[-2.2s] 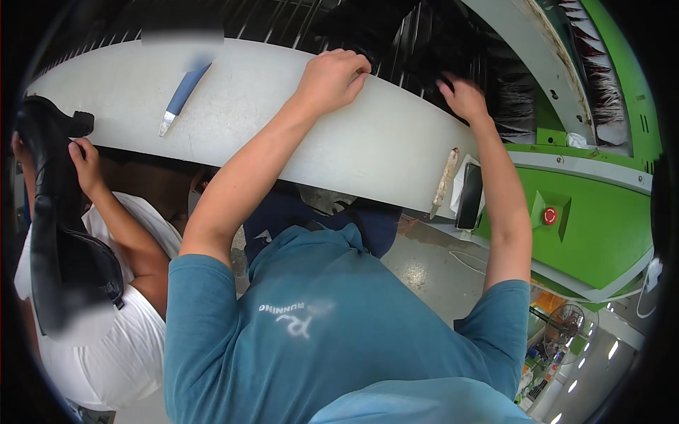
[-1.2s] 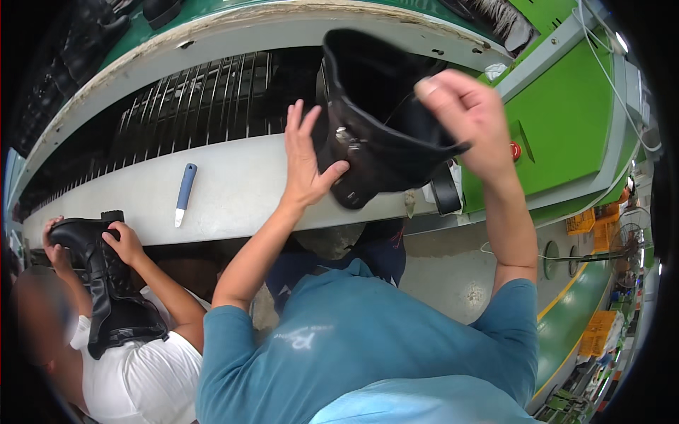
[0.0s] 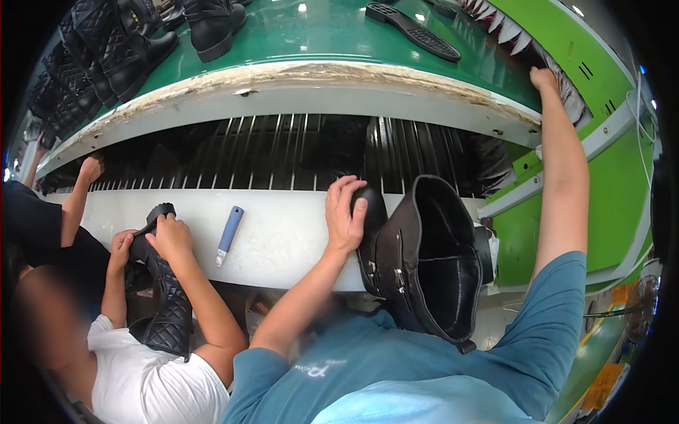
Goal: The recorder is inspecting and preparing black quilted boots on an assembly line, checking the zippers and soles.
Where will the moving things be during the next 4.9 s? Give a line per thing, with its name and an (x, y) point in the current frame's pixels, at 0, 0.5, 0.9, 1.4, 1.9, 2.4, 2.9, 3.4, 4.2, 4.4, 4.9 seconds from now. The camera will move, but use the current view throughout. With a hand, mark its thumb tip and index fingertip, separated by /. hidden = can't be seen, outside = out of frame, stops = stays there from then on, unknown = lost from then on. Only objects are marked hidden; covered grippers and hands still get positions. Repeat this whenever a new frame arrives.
black quilted boot with buckles: (416, 260) (412, 249) (423, 255) (415, 229) (428, 302) (424, 298) (411, 287) (457, 279) (414, 317) stops
black rubber sole: hidden (524, 43) (444, 191) (339, 246) (378, 252) (378, 252) (344, 230) (356, 229) (395, 210) (398, 215) (410, 221)
left hand: (363, 200)/(360, 183) (369, 196)/(368, 185) (373, 195)/(336, 156) (338, 215)/(303, 182) (426, 198)/(404, 157) (441, 219)/(434, 182) (358, 181)/(344, 164) (340, 169)/(339, 168) (325, 212)/(394, 183) (325, 217)/(400, 189) (387, 225)/(405, 189)
right hand: (526, 60)/(536, 69) (526, 42)/(533, 41) (420, 102)/(413, 70) (390, 209)/(372, 206) (444, 287)/(431, 293) (429, 238)/(410, 219) (433, 227)/(390, 229) (456, 218)/(410, 223) (425, 273)/(387, 253) (425, 275)/(392, 249) (430, 268)/(388, 254)

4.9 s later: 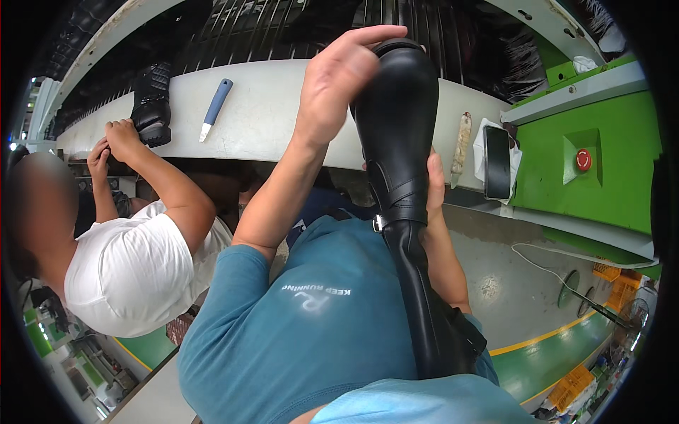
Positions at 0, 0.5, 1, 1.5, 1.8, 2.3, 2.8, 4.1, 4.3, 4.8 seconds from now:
black quilted boot with buckles: (405, 207) (403, 210) (404, 209) (401, 211) (402, 216) (400, 224) (401, 228) (444, 205) (463, 200) (408, 126)
black rubber sole: (395, 46) (392, 49) (390, 49) (387, 55) (386, 64) (388, 81) (382, 82) (374, 122) (357, 129) (355, 222)
left hand: (366, 56)/(402, 33) (414, 97)/(401, 39) (413, 97)/(400, 42) (408, 102)/(397, 47) (410, 121)/(398, 51) (411, 146)/(396, 65) (411, 145)/(396, 70) (352, 183)/(347, 126) (344, 173)/(338, 127) (325, 220)/(323, 172)
right hand: (436, 152)/(389, 131) (431, 156)/(391, 131) (431, 155)/(390, 131) (431, 159)/(387, 136) (432, 175)/(387, 137) (433, 189)/(386, 139) (425, 190)/(393, 141) (468, 159)/(468, 127) (460, 153)/(452, 115) (457, 147)/(447, 146)

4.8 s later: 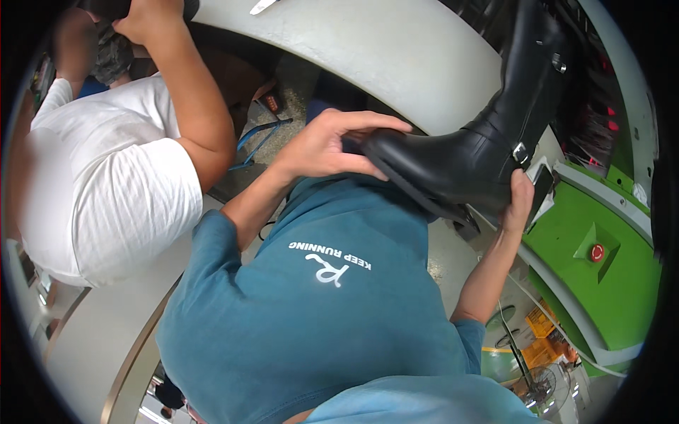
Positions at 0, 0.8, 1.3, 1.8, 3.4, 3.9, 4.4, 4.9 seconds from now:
black quilted boot with buckles: (499, 127) (497, 111) (495, 109) (500, 117) (578, 138) (536, 68) (536, 77) (540, 106)
black rubber sole: (419, 196) (448, 150) (450, 145) (469, 157) (587, 200) (570, 152) (571, 152) (561, 167)
left hand: (384, 176)/(409, 125) (433, 156)/(450, 119) (429, 148)/(446, 119) (451, 158)/(463, 144) (538, 171)/(591, 129) (542, 141)/(575, 88) (539, 141)/(572, 86) (508, 137)/(559, 101)
right hand: (518, 168)/(506, 158) (452, 162)/(464, 147) (454, 160)/(477, 138) (471, 167)/(492, 163) (581, 187)/(622, 172) (581, 158)/(570, 115) (585, 164)/(571, 116) (534, 173)/(583, 152)

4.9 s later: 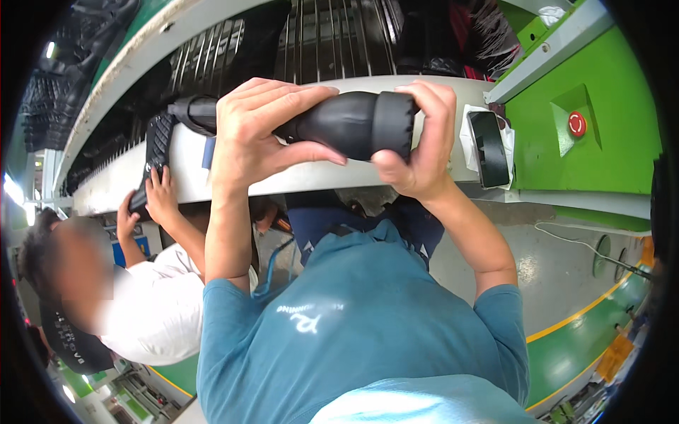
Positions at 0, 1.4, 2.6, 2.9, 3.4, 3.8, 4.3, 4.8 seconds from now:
black quilted boot with buckles: (313, 122) (330, 155) (356, 138) (354, 143) (349, 144) (355, 135) (359, 116) (333, 92)
black rubber sole: (395, 125) (356, 190) (350, 185) (344, 186) (341, 184) (356, 184) (361, 215) hidden
left hand: (336, 156)/(331, 94) (338, 212)/(319, 174) (327, 200)/(306, 170) (349, 199)/(333, 161) (353, 185)/(331, 154) (354, 187)/(332, 159) (353, 213)/(335, 187) (346, 144)/(292, 102)
right hand: (359, 163)/(400, 88) (385, 174)/(391, 151) (393, 174)/(379, 123) (373, 186)/(370, 170) (373, 182)/(367, 163) (377, 192)/(373, 146) (373, 147)/(385, 112) (365, 173)/(369, 141)

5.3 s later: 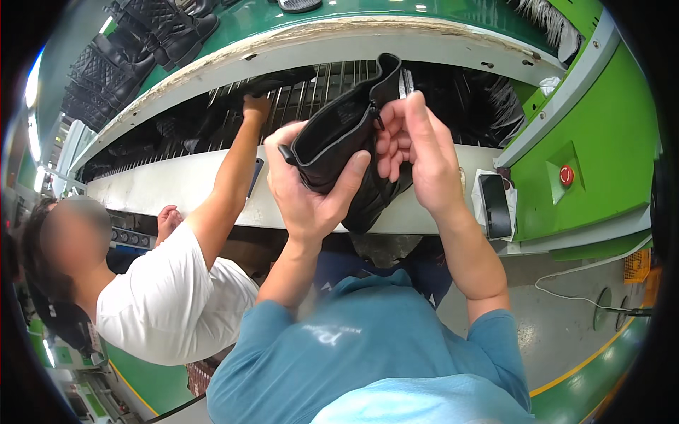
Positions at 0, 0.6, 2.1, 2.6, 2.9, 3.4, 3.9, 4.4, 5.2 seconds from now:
black quilted boot with buckles: (345, 148) (362, 148) hidden hidden hidden hidden hidden hidden hidden
black rubber sole: hidden hidden hidden hidden outside outside outside outside (397, 4)
left hand: (362, 151)/(323, 121) (337, 135)/(324, 136) (159, 20)/(145, 21) (463, 205)/(466, 201) (462, 207)/(465, 201) (466, 213)/(470, 207) (469, 201)/(474, 195) (398, 61)/(400, 49) unknown
right hand: (403, 102)/(381, 127) (393, 186)/(400, 174) (403, 201)/(405, 198) outside outside outside (469, 1)/outside (426, 9)/outside (411, 23)/outside

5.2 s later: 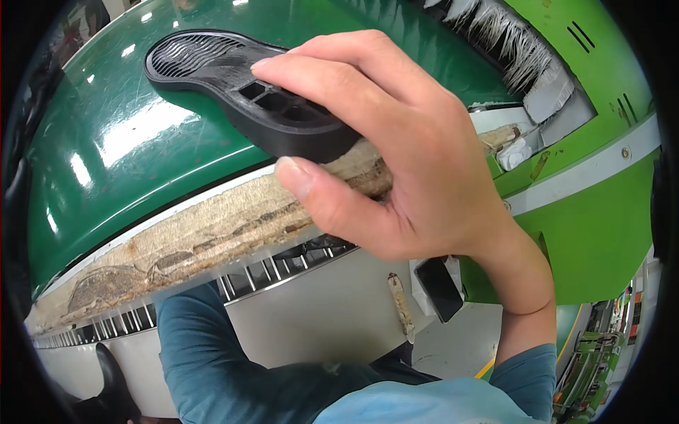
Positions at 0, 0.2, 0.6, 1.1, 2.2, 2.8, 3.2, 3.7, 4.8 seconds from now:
black tall boot: hidden hidden hidden (174, 320) outside (391, 383) (390, 385) (389, 384) (422, 343)
black rubber sole: (249, 90) (252, 87) (241, 78) (301, 88) hidden (305, 388) (305, 388) (305, 388) (313, 352)
right hand: (302, 164)/(281, 83) (296, 165)/(283, 102) (296, 150)/(274, 86) (289, 137)/(275, 84) outside/(320, 376) (355, 368)/(398, 349) (364, 365)/(387, 347) (398, 323)/(370, 298) (402, 286)/(347, 319)

